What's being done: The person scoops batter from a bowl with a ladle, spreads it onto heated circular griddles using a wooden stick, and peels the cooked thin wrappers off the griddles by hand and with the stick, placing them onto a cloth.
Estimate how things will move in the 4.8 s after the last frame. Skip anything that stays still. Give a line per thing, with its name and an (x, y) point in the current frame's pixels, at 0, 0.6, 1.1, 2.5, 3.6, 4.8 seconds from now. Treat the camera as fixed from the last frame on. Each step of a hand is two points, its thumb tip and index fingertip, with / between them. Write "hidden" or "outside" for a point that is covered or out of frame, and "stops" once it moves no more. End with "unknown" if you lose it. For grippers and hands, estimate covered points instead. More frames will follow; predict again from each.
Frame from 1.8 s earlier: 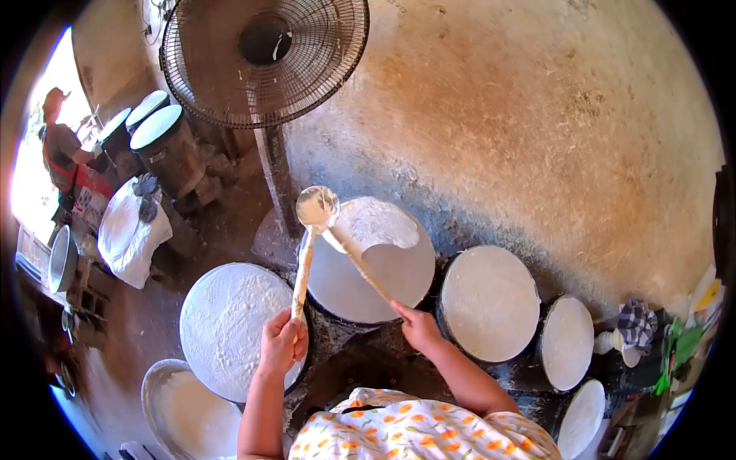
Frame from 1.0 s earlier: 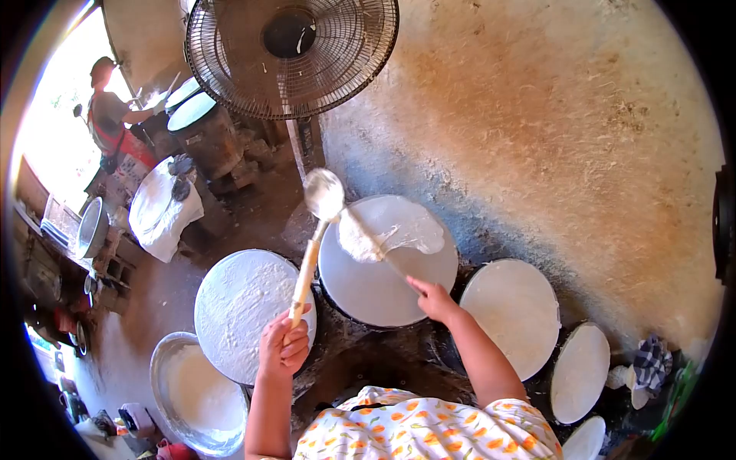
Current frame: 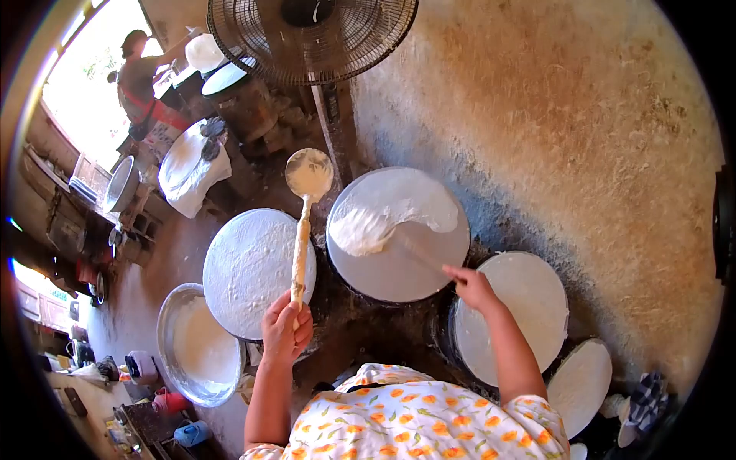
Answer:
metal ladle with wooden handle: (304, 228) (308, 249) (289, 260) (294, 287) (299, 273) (312, 271)
flat wooden spreading stick: (423, 256) (389, 270) (408, 309) (387, 322) (447, 299) (440, 270)
left hand: (295, 303)/(304, 291) (305, 326)/(313, 316) (277, 351)/(297, 333) (263, 352)/(277, 343) (268, 343)/(282, 334) (284, 323)/(291, 324)
right hand: (457, 285)/(442, 267) (450, 299)/(431, 284) (460, 357)/(450, 340) (403, 386)/(395, 368) (437, 329)/(447, 303) (439, 311)/(441, 284)

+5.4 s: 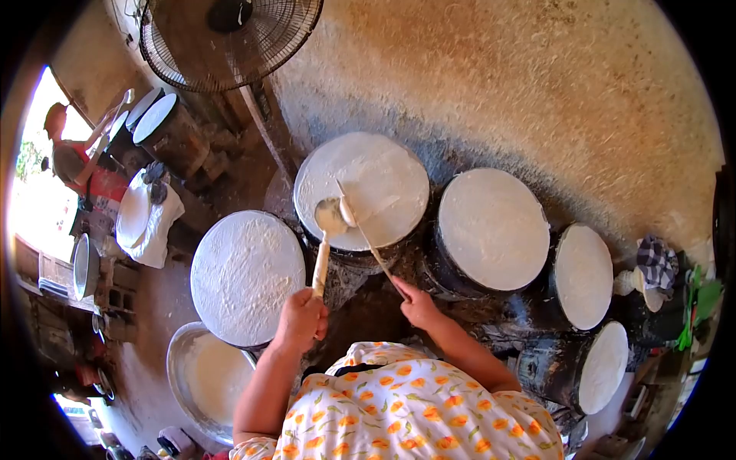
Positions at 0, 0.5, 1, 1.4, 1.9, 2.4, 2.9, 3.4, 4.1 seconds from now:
metal ladle with wooden handle: (323, 248) (298, 268) (199, 270) (127, 354) (215, 409) (246, 396) (270, 362) hidden hidden
flat wooden spreading stick: (373, 246) (400, 215) (396, 260) (392, 204) (398, 245) (323, 317) (450, 335) (574, 377) (547, 448)
left hand: (321, 301)/(323, 305) (277, 337)/(291, 325) (206, 364)/(220, 341) (170, 430)/(170, 407) (225, 427)/(228, 422) (243, 398)/(244, 398) (275, 373)/(278, 371) (428, 323)/(428, 323) (587, 353)/(587, 351)
right hand: (406, 301)/(394, 276) (425, 272)/(417, 243) (421, 294)/(409, 269) (421, 239)/(406, 217) (410, 279)/(401, 252) (379, 356)/(357, 340) (473, 386)/(475, 365) (539, 421)/(558, 406) outside/(532, 459)

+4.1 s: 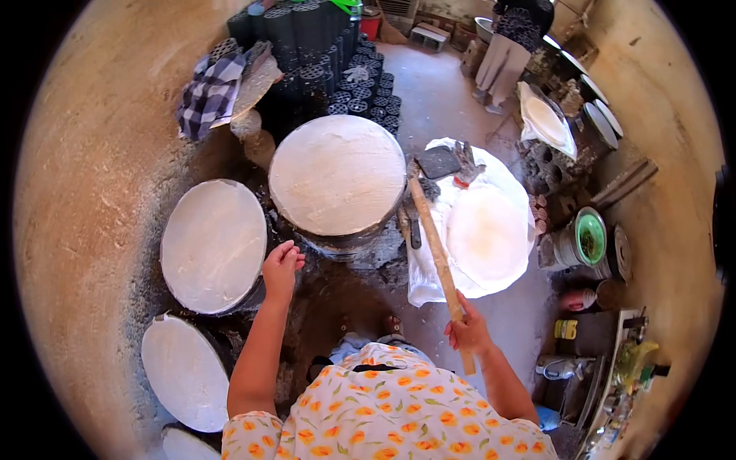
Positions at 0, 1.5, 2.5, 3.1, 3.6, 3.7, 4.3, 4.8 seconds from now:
flat wooden spreading stick: (443, 270) (441, 248) (506, 277) (530, 318) (444, 224) (403, 233) outside outside
thin round cooked wrapper: (338, 175) (345, 169) (471, 200) (495, 234) (489, 235) stops
left hand: (292, 249)/(293, 241) (389, 183)/(387, 179) (453, 185)/(455, 187) (455, 235)/(454, 235) (359, 330)/(357, 326) (343, 375)/(341, 372) outside outside
right hand: (455, 324)/(457, 293) (458, 300)/(455, 269) (498, 318)/(508, 294) (514, 348)/(528, 331) (473, 275)/(467, 248) (448, 275)/(434, 252) (336, 438)/(315, 451) outside

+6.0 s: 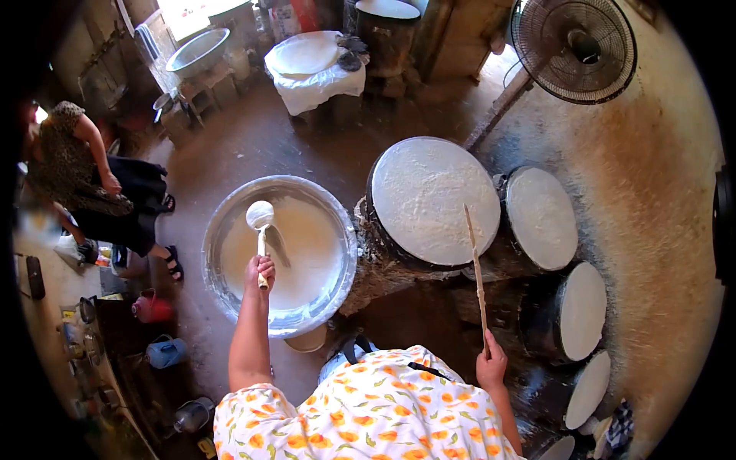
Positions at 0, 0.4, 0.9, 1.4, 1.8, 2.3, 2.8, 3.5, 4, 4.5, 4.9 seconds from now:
metal ladle with wooden handle: (261, 239) (193, 244) (238, 299) (276, 275) (489, 254) (605, 423) outside outside outside (593, 458) (591, 451)
flat wooden spreading stick: (480, 282) (472, 272) (462, 269) (459, 274) (521, 319) (574, 434) outside outside outside outside outside
left hand: (260, 254)/(263, 256) (191, 305)/(206, 287) (235, 338)/(250, 330) (272, 308)/(279, 304) (468, 283)/(474, 283) (593, 427)/(592, 427) outside outside outside (591, 450)/(586, 455) (586, 445)/(583, 448)
right hand: (486, 352)/(488, 332) (486, 340)/(486, 321) (483, 334)/(481, 315) (479, 344)/(478, 324) (498, 392)/(511, 375) outside outside outside outside outside outside

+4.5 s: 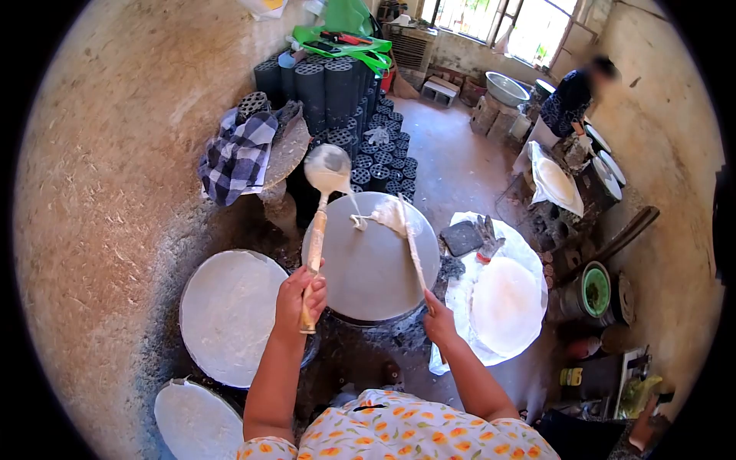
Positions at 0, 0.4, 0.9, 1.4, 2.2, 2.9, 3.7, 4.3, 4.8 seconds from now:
metal ladle with wooden handle: (317, 230) (308, 251) (292, 246) (314, 260) (303, 272) (300, 299) (326, 317) (272, 357) (255, 363)
flat wooden spreading stick: (414, 251) (367, 259) (372, 247) (396, 235) (375, 271) (378, 284) (386, 289) (393, 320) (377, 326)
left hand: (310, 274)/(323, 263) (309, 292)/(316, 292) (288, 297)/(301, 290) (305, 303)/(315, 300) (307, 320)/(313, 307) (310, 345)/(315, 333) (337, 360)/(341, 349) (279, 399)/(287, 386) (263, 406)/(271, 394)
right hand: (428, 314)/(427, 290) (401, 313)/(390, 289) (405, 301)/(395, 277) (423, 284)/(415, 262) (432, 299)/(414, 286) (446, 294)/(424, 289) (448, 302)/(433, 293) (437, 370)/(421, 357) (414, 385)/(400, 368)

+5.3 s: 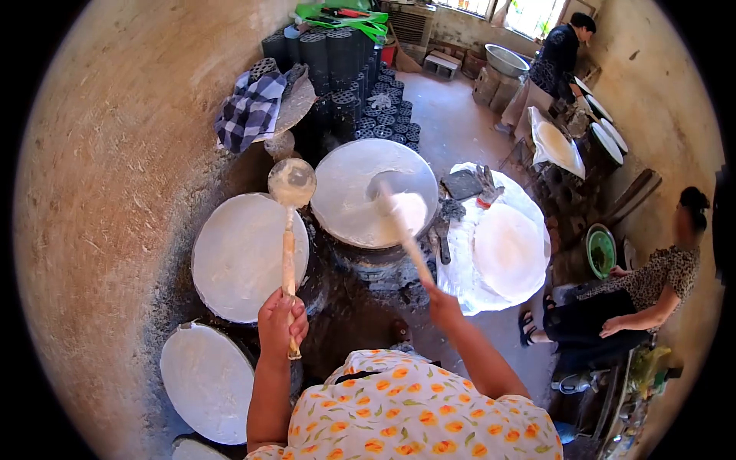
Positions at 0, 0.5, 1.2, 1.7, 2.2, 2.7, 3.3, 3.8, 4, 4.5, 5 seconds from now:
metal ladle with wooden handle: (289, 248) (326, 227) (324, 238) (313, 246) (337, 242) (331, 224) (344, 269) (361, 189) (359, 193) (321, 213) (314, 230)
flat wooden spreading stick: (408, 242) (419, 226) (431, 175) (422, 203) (386, 221) (391, 229) (380, 253) (408, 174) (416, 189) (371, 191) (372, 216)
left hand: (288, 295)/(299, 286) (325, 275)/(333, 265) (315, 302)/(330, 285) (313, 298)/(322, 286) (335, 286)/(339, 292) (333, 256)/(334, 260) (345, 292)/(348, 292) (362, 217)/(365, 219) (365, 215)/(367, 220) (324, 241)/(332, 240) (306, 264)/(319, 256)
right hand: (431, 299)/(425, 281) (448, 276)/(438, 260) (452, 224)/(446, 206) (444, 250)/(437, 229) (424, 266)/(411, 245) (435, 260)/(419, 242) (417, 309)/(401, 283) (437, 233)/(430, 207) (438, 238)/(432, 214) (432, 246)/(415, 222) (425, 259)/(405, 242)

